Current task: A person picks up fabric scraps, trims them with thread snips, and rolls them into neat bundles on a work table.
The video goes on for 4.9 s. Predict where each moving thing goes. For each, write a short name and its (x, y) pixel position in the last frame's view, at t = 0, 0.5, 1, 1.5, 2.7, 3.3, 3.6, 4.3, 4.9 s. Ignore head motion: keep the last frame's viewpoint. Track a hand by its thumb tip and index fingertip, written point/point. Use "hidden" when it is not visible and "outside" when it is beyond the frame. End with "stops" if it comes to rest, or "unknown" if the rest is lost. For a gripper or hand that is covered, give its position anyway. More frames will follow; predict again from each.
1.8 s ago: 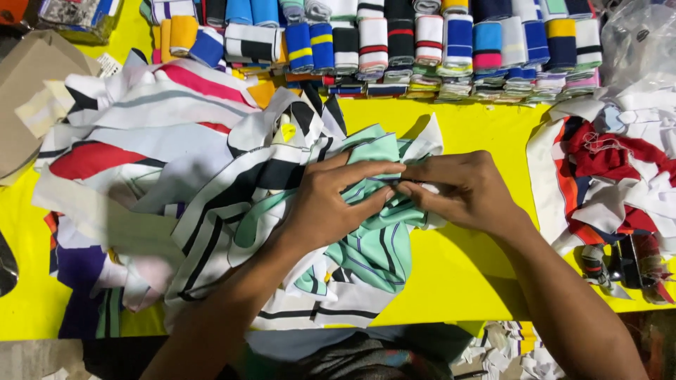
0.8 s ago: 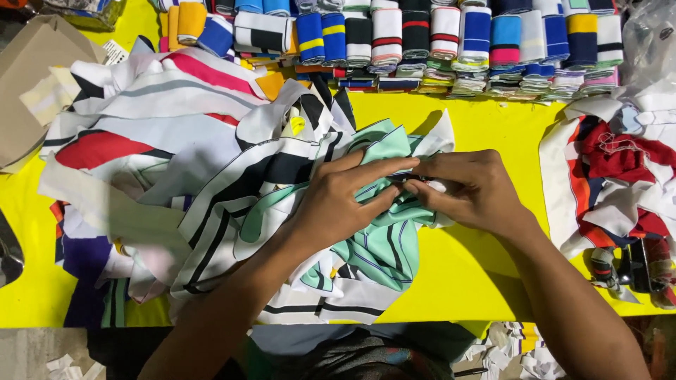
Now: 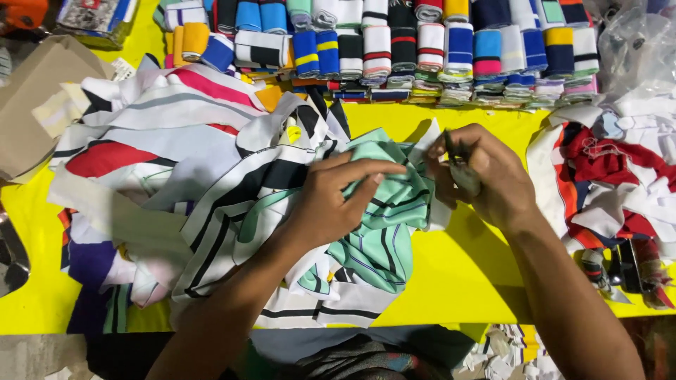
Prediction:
mint green striped fabric: (378, 216) (383, 211) (406, 208) (388, 215) (385, 215) (384, 218) (384, 218) (381, 218) (378, 217)
thread snips: (458, 165) (501, 161) (503, 146) (479, 149) (464, 155) (455, 157) (455, 152) (451, 162) (426, 173)
left hand: (380, 171)/(405, 166) (384, 188)/(381, 174) (426, 210)/(408, 209) (375, 168)/(410, 175) (401, 186)/(412, 154) (402, 183)/(404, 172) (400, 185)/(402, 169) (393, 179)/(397, 167) (393, 176)/(397, 157)
right hand: (477, 158)/(435, 152) (461, 178)/(461, 169) (476, 162)/(468, 156) (452, 155)/(443, 144) (430, 155)/(425, 148) (424, 158)/(420, 148) (424, 157)/(421, 139) (445, 165)/(426, 144) (426, 180)/(407, 166)

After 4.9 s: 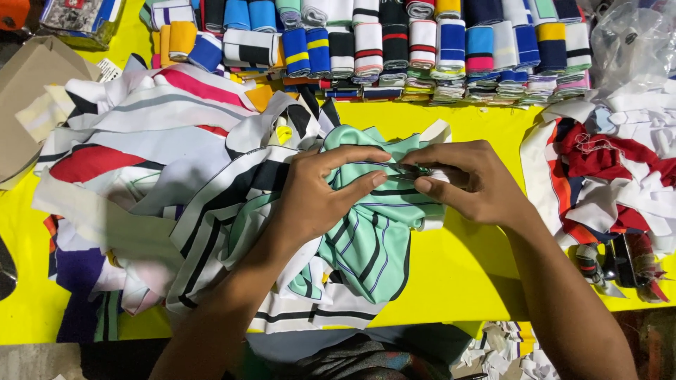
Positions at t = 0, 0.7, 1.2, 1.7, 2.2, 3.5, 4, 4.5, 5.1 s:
left hand: (386, 174)/(391, 155) (392, 177)/(400, 157) stops
right hand: (420, 177)/(401, 164) (410, 181)/(395, 165) (411, 179)/(394, 164) (410, 180)/(394, 164) (410, 180)/(393, 165) (409, 181)/(393, 164) (407, 183)/(392, 165) stops

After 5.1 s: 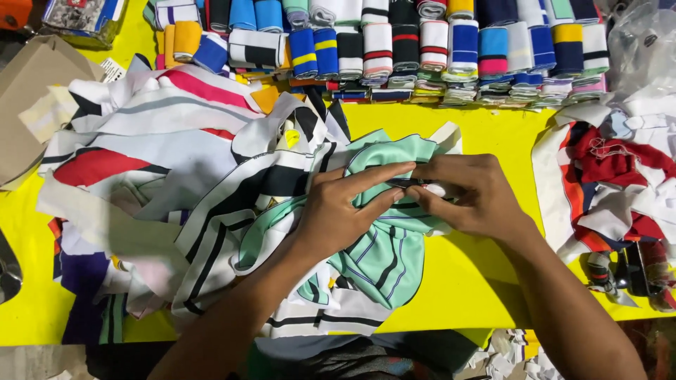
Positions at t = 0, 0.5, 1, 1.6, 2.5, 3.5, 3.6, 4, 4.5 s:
thread snips: (419, 185) (419, 185) (426, 174) (447, 183) (466, 167) (455, 176) (455, 175) (454, 168) (450, 168)
left hand: (400, 188)/(414, 162) (398, 192)/(413, 163) (386, 179)/(407, 143) (404, 202)/(407, 134) (369, 186)/(412, 174) (391, 189)/(412, 188) (390, 182)/(411, 181) (402, 191)/(407, 180) (405, 192)/(411, 181)
right hand: (414, 191)/(399, 172) (413, 193)/(397, 175) (427, 184)/(407, 163) (416, 193)/(411, 179) (433, 182)/(426, 158) (426, 184)/(415, 179) (426, 181)/(412, 174) (429, 173)/(414, 165) (431, 177)/(415, 160)

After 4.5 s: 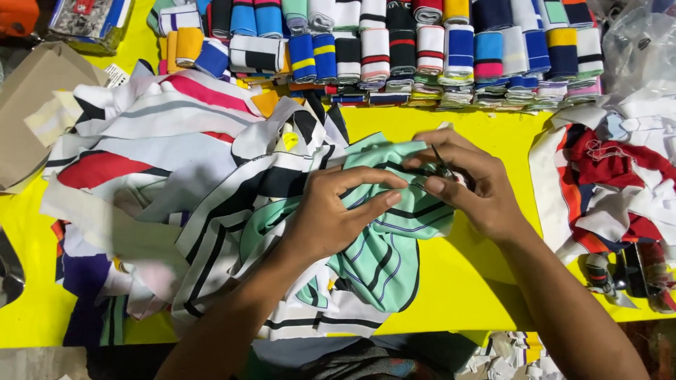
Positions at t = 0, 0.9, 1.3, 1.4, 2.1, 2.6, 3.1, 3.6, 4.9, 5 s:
thread snips: (447, 170) (427, 185) (428, 184) (428, 184) (431, 187) (424, 186) stops
left hand: (402, 194)/(408, 183) (399, 188)/(401, 175) (399, 185)/(402, 168) (398, 185)/(401, 166) (400, 188)/(404, 168) stops
right hand: (428, 178)/(412, 162) (419, 199)/(403, 176) (421, 200)/(406, 173) (420, 200)/(405, 172) (421, 196)/(404, 173) stops

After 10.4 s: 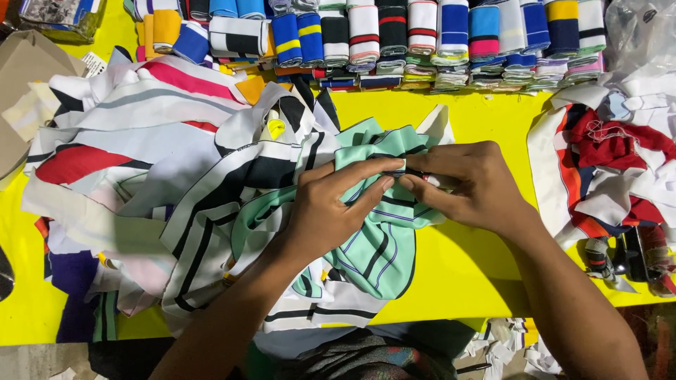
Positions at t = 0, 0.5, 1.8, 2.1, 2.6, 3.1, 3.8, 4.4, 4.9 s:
thread snips: (417, 174) (418, 173) (418, 175) (416, 175) (416, 175) (417, 176) (441, 166) stops
left hand: (387, 178)/(401, 162) (387, 182)/(401, 164) (386, 179)/(400, 159) (386, 180)/(400, 160) (384, 179)/(400, 159) (384, 180)/(400, 157) (389, 179)/(396, 145) (379, 170)/(390, 153) (386, 175)/(389, 158)
right hand: (408, 182)/(392, 164) (408, 183)/(391, 163) (409, 184)/(393, 166) (405, 183)/(389, 163) (406, 182)/(390, 162) (406, 184)/(390, 165) (404, 178)/(399, 144) (416, 173)/(411, 157) (414, 168)/(411, 155)

